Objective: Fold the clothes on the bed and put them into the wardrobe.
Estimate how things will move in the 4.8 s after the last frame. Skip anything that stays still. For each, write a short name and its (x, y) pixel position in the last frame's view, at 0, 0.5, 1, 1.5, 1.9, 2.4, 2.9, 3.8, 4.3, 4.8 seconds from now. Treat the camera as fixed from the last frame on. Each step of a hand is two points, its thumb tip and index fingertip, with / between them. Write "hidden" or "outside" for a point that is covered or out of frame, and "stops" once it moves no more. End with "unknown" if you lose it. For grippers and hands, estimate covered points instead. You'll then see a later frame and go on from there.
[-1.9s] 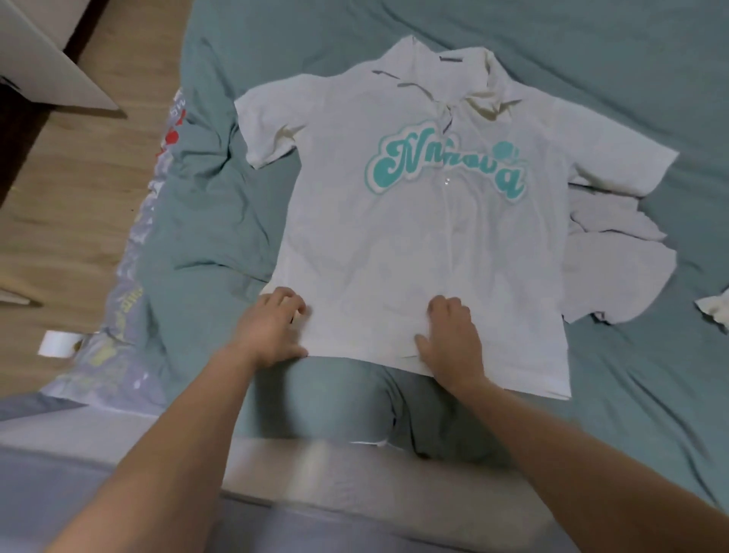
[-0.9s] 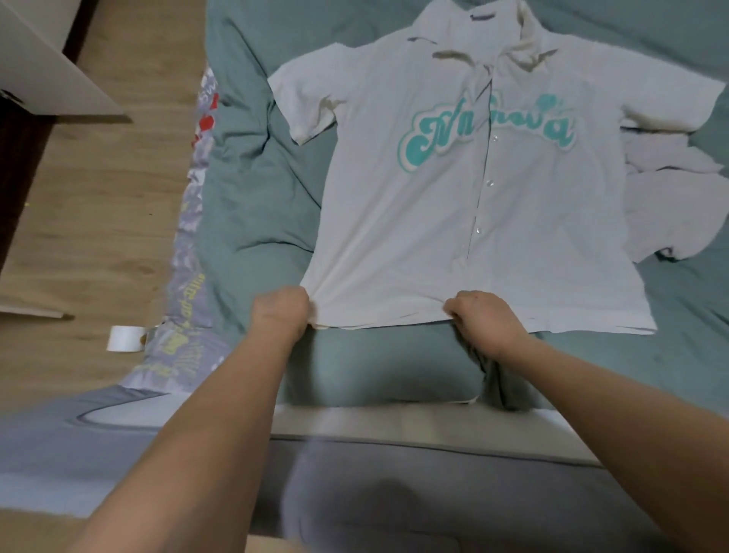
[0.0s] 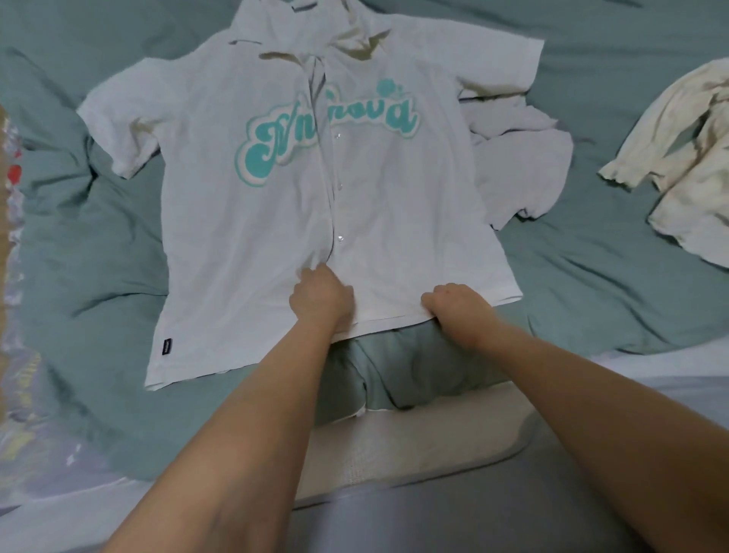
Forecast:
white short-sleeved shirt with teal lettering: (325, 188) (330, 192) (335, 181) (344, 148) (330, 137) (327, 134) (329, 132) (368, 146) (378, 104) (325, 159)
left hand: (343, 286)/(325, 277) (342, 317)/(333, 321) (318, 147)/(322, 158) (290, 52)/(298, 42) (281, 72)/(300, 67) (303, 25)/(304, 22) (303, 29)/(304, 24) (398, 17)/(418, 9) (446, 3)/(444, 1) (295, 65)/(288, 80)
right hand: (442, 301)/(431, 299) (405, 313)/(399, 293) (418, 139)/(412, 149) (369, 23)/(352, 19) (335, 19)/(320, 22) (340, 31)/(321, 36) (327, 37)/(327, 41) (490, 47)/(505, 37) outside/(508, 2) (343, 118)/(346, 104)

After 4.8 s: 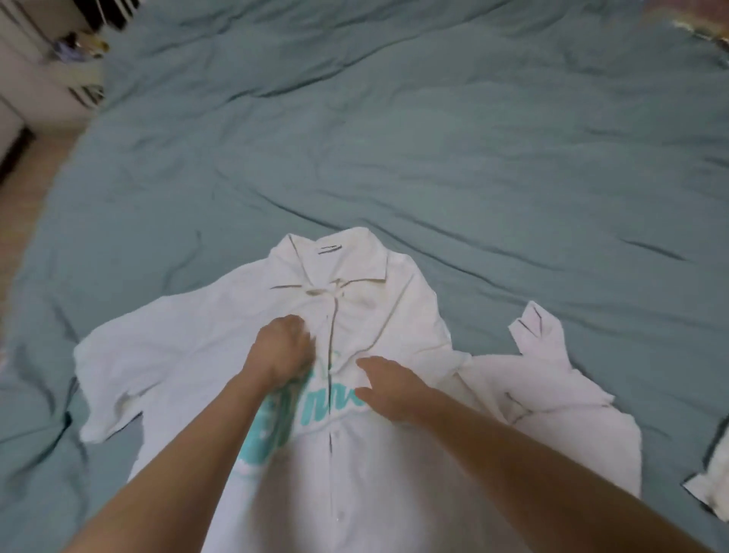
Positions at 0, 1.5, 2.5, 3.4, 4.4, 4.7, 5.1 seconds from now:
white short-sleeved shirt with teal lettering: (330, 439) (272, 399) (320, 419) (334, 430) (367, 461) (351, 487) (327, 505)
left hand: (309, 329)/(300, 338) (99, 369)/(106, 376) (194, 371)/(186, 374) (365, 341)/(349, 337) (414, 370)/(413, 333) (403, 393)/(396, 354) outside/(277, 542)
right hand: (357, 386)/(362, 356) (112, 301)/(134, 313) (246, 297)/(245, 304) (403, 290)/(383, 283) (464, 382)/(460, 377) (421, 399)/(422, 366) outside

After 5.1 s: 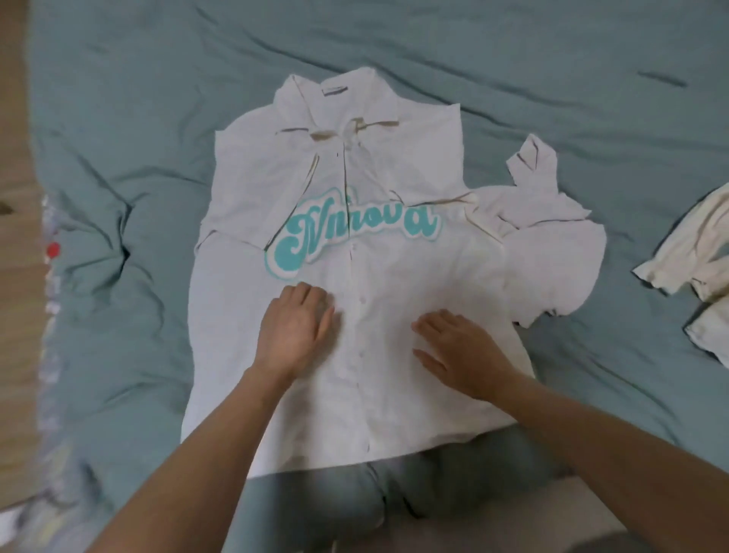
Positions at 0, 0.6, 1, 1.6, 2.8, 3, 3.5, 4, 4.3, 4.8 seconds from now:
white short-sleeved shirt with teal lettering: (355, 279) (351, 292) (355, 294) (342, 189) (361, 180) (363, 178) (335, 169) (319, 171) (322, 146) (325, 161)
left hand: (332, 308)/(320, 307) (312, 448)/(322, 405) (299, 432)/(325, 397) (267, 140)/(282, 124) (377, 105)/(364, 80) (373, 105)/(361, 82) (316, 99)/(314, 84) (217, 113)/(220, 124) (202, 150)/(207, 184) (183, 174)/(189, 196)
right hand: (416, 349)/(418, 332) (450, 427)/(439, 415) (476, 425)/(459, 414) (441, 144)/(430, 136) (450, 98)/(453, 110) (471, 92)/(486, 86) (356, 96)/(357, 98) (254, 88)/(247, 85) (242, 122)/(246, 98) (278, 171)/(286, 144)

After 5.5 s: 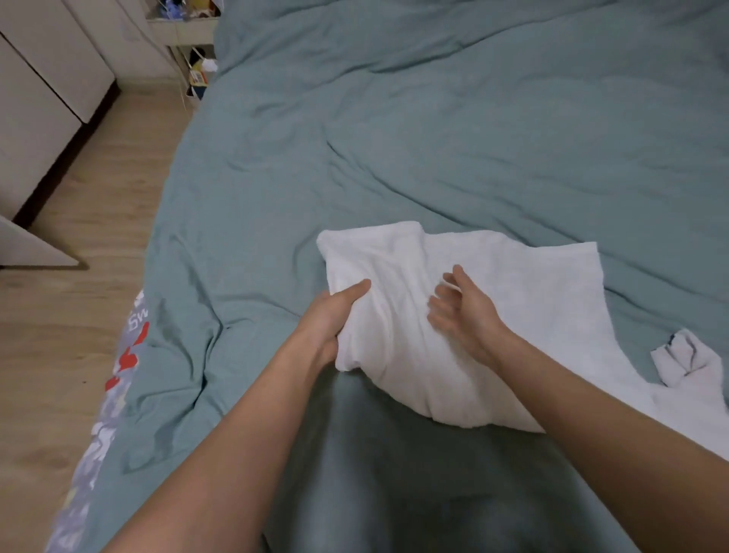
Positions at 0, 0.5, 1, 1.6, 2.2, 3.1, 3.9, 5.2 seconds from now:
white short-sleeved shirt with teal lettering: (439, 336) (533, 329) (531, 336) (548, 326) (546, 352) (469, 468) (457, 457) hidden
left hand: (372, 285)/(368, 290) (609, 338)/(587, 284) (608, 373)/(578, 349) (509, 335)/(470, 336) (480, 414)/(467, 397) (343, 435)/(327, 429) (392, 484)/(372, 489) unknown
right hand: (449, 268)/(438, 279) (632, 259)/(612, 276) (565, 292)/(575, 293) (598, 351)/(631, 367) (605, 391)/(614, 386) outside (495, 381)/(515, 364) unknown

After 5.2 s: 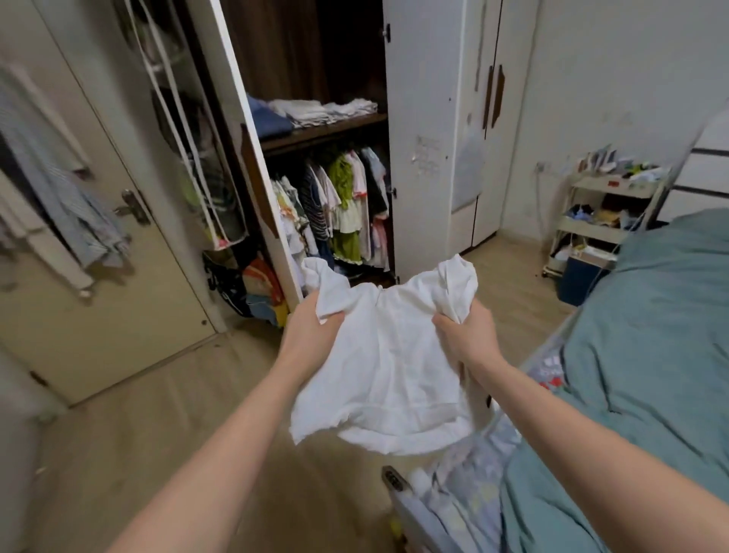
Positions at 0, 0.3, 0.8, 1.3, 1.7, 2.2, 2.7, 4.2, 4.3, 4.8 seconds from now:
white short-sleeved shirt with teal lettering: (387, 359) (334, 289) (341, 201) (354, 148) (333, 106) (307, 83) (302, 107) hidden hidden hidden
left hand: (342, 303)/(347, 304) (298, 239)/(299, 247) (322, 166)/(323, 169) (336, 118)/(335, 114) (306, 78)/(306, 84) (283, 59)/(281, 61) (272, 93)/(264, 90) (271, 115)/(262, 116) (280, 126)/(271, 127) (361, 203)/(358, 212)
right hand: (442, 317)/(445, 304) (374, 254)/(377, 245) (365, 174)/(368, 172) (369, 118)/(371, 115) (349, 77)/(350, 75) (321, 59)/(323, 57) (315, 93)/(322, 82) (262, 112)/(262, 114) (267, 123)/(266, 125) (319, 201)/(307, 206)

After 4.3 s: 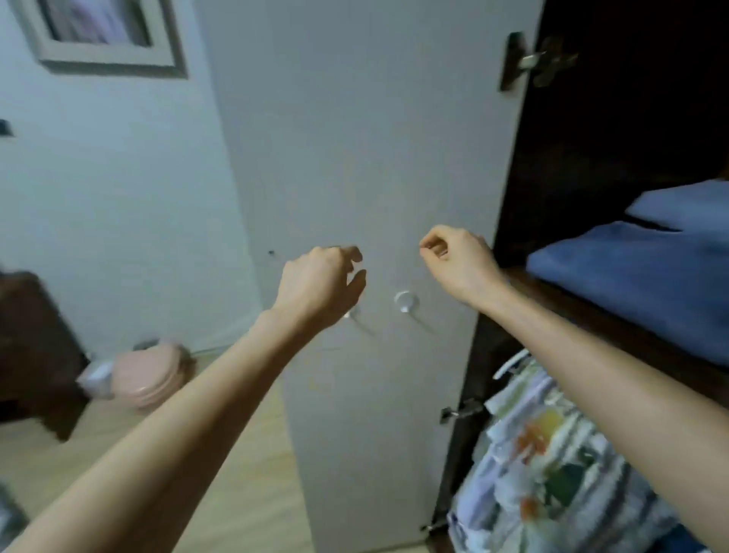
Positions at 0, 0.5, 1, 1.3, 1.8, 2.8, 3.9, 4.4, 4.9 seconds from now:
left hand: (363, 265)/(363, 254) outside outside outside outside outside outside unknown
right hand: (425, 251)/(420, 253) (11, 314)/(23, 302) outside outside outside outside unknown

